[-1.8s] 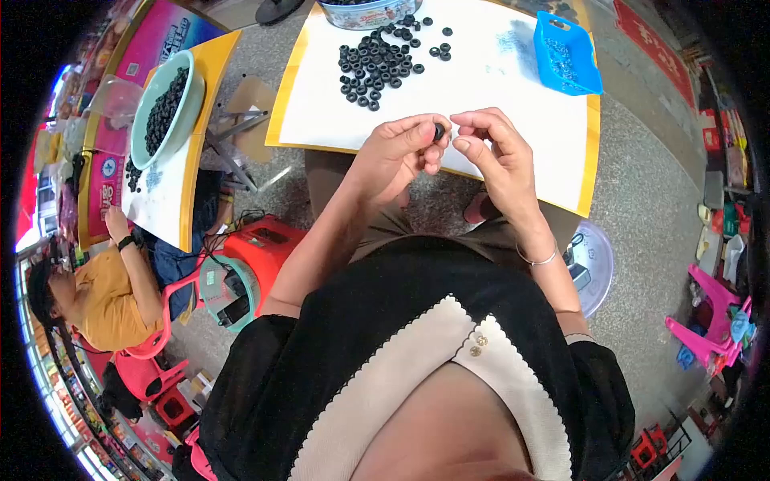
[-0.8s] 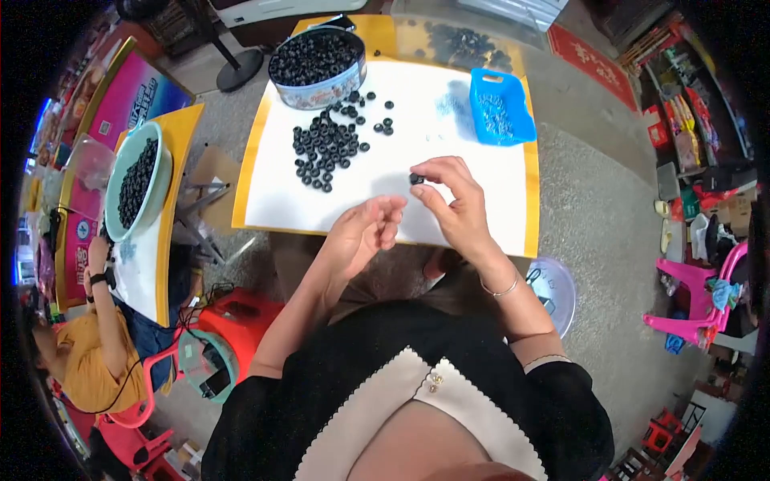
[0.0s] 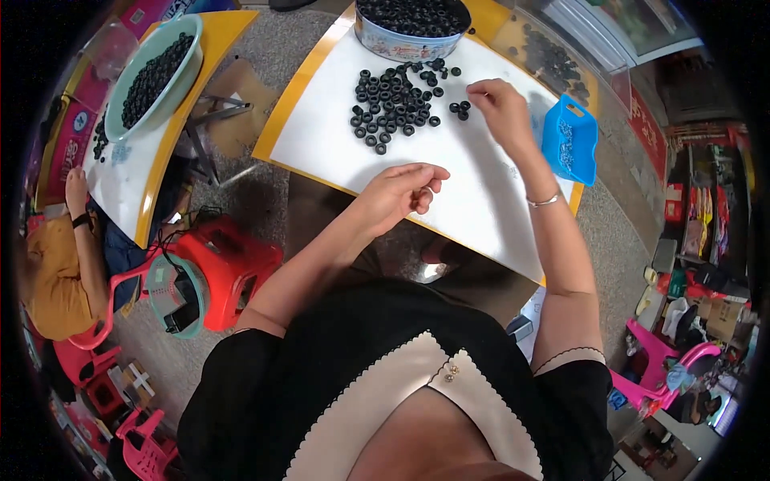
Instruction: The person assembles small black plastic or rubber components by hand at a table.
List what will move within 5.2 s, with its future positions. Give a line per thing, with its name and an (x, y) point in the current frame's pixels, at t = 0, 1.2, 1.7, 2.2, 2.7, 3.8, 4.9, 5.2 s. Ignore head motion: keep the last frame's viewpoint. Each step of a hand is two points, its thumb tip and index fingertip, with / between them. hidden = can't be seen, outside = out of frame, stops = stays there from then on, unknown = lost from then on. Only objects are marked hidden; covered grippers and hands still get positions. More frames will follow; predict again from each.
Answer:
black rubber ring: (455, 107) (455, 107) (454, 103) (461, 138) (462, 170) (465, 195) (438, 176) (457, 192)
small black plastic pin: hidden (468, 158) (465, 163) (465, 163) (465, 163) (465, 163) (468, 178) (468, 194)
left hand: (428, 170)/(445, 178) (428, 172)/(444, 175) (455, 104)/(456, 97) (459, 139)/(458, 129) (456, 167)/(466, 160) (459, 191)/(465, 184) (431, 177)/(439, 165) (447, 190)/(455, 178)
right hand: (476, 96)/(473, 90) (473, 164)/(469, 151) (515, 165)/(513, 158) (507, 168)/(506, 160) (497, 177)/(493, 165) (474, 199)/(478, 196) (474, 185)/(472, 173) (472, 201)/(471, 189)

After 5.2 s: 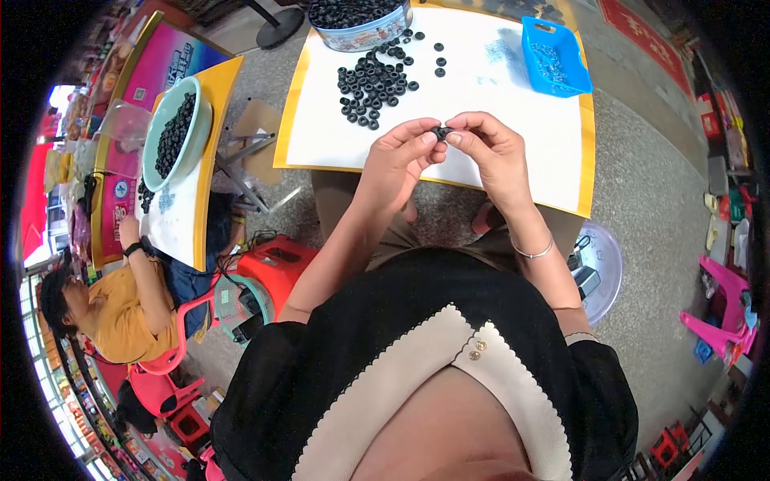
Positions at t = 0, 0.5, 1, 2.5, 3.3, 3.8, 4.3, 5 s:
black rubber ring: (438, 133) (435, 137) (432, 141) (450, 149) (453, 141) (455, 136) outside hidden
left hand: (429, 135)/(436, 124) (431, 141)/(436, 127) (426, 142)/(435, 128) (439, 142)/(459, 135) (478, 177)/(493, 180) (433, 121)/(469, 136) (407, 124)/(430, 132) (408, 120)/(423, 122)
right hand: (453, 136)/(450, 126) (454, 140)/(453, 130) (449, 146)/(447, 135) (453, 158)/(451, 139) (486, 164)/(462, 158) (458, 152)/(452, 123) outside (447, 78)/(445, 70)

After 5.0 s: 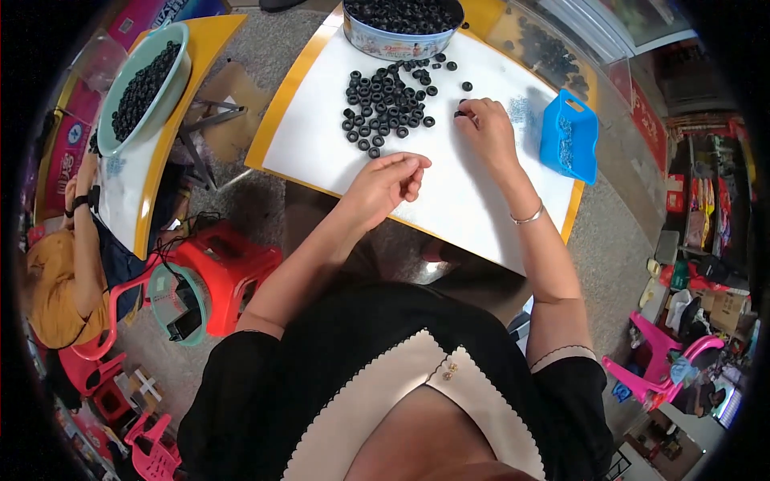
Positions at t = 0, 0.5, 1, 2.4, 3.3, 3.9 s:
black rubber ring: (460, 114) (463, 176) (450, 183) (429, 175) stops
left hand: (414, 160)/(428, 166) (447, 165)/(460, 167) (434, 171)/(440, 169) (425, 163)/(439, 164) (426, 170)/(444, 169) (419, 167)/(436, 166)
right hand: (463, 121)/(463, 111) (460, 182)/(465, 166) (531, 179)/(534, 167) (448, 169)/(449, 159) (434, 77)/(432, 72) (439, 98)/(432, 90)

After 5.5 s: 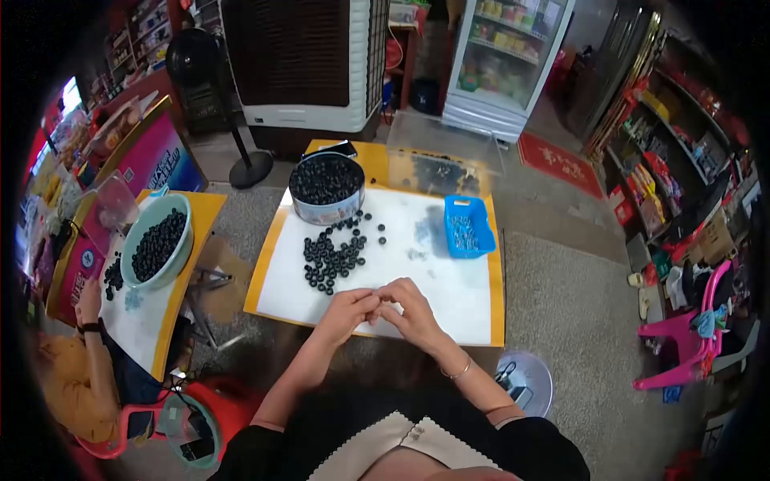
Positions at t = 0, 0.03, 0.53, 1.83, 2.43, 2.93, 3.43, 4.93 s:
black rubber ring: (361, 261) (361, 261) (361, 261) (361, 261) (361, 261) (370, 261) (374, 292) (361, 290)
left hand: (377, 296)/(386, 295) (376, 295)/(386, 295) (373, 297)/(383, 296) (378, 296)/(386, 298) (380, 298)/(388, 298) (369, 293)/(379, 290) (371, 289)/(375, 286) (354, 288)/(363, 287)
right hand: (382, 307)/(381, 295) (382, 308)/(381, 294) (378, 310)/(374, 293) (396, 213)/(395, 208) (371, 251)/(371, 249) (375, 267)/(373, 259) (424, 284)/(425, 277) (374, 255)/(373, 255)

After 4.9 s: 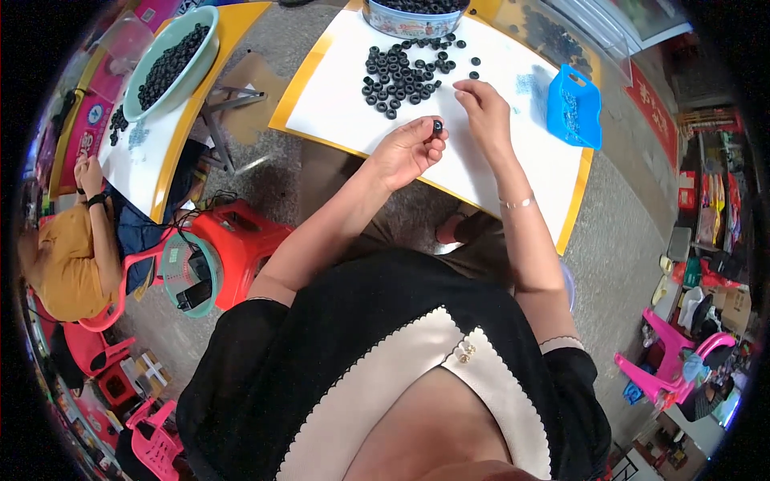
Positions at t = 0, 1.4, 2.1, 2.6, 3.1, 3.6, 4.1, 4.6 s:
black rubber ring: (438, 126) (444, 132) (444, 157) (452, 162) (469, 162) (491, 163) (474, 154) (579, 23)
small black plastic pin: (438, 84) (443, 134) hidden hidden hidden hidden hidden hidden
left hand: (427, 121)/(439, 124) (433, 127)/(440, 125) (435, 146)/(443, 163) (442, 149)/(453, 163) (474, 180)/(488, 195) (474, 144)/(488, 168) (459, 146)/(473, 157) (438, 131)/(451, 139)
right hand: (461, 92)/(459, 91) (447, 141)/(451, 134) (435, 169)/(444, 154) (448, 167)/(451, 155) (492, 183)/(462, 160) (502, 148)/(471, 145) (468, 166)/(466, 148) (577, 23)/(581, 18)

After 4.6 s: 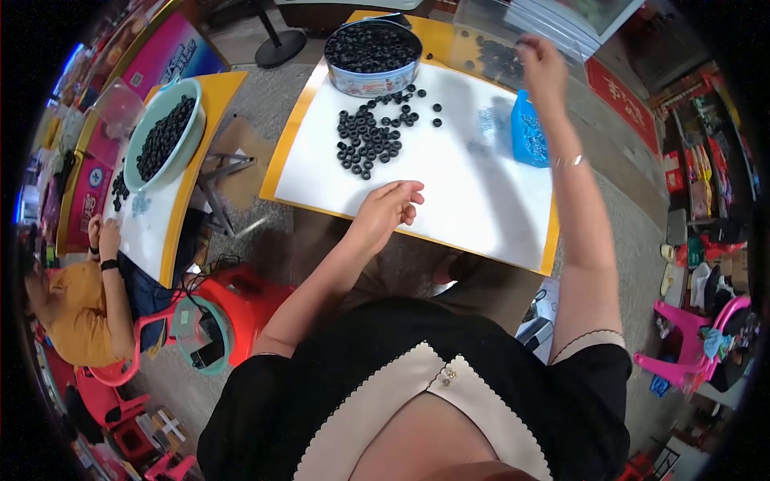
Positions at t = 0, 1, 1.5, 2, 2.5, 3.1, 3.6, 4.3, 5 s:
black rubber ring: (437, 123) (434, 166) (434, 188) (428, 184) (421, 181) (424, 184) (414, 182) stops
left hand: (407, 184)/(422, 189) (416, 167)/(425, 164) (429, 187)/(433, 183) (422, 185)/(431, 177) (412, 180)/(425, 172) (415, 180)/(427, 175) (407, 177)/(421, 173) stops
right hand: (521, 45)/(524, 38) (441, 174)/(434, 164) (472, 186)/(473, 181) (478, 176)/(480, 175) (447, 185)/(446, 181) (437, 187)/(437, 184) (433, 178)/(432, 173) (393, 122)/(390, 121) (387, 128)/(387, 127)

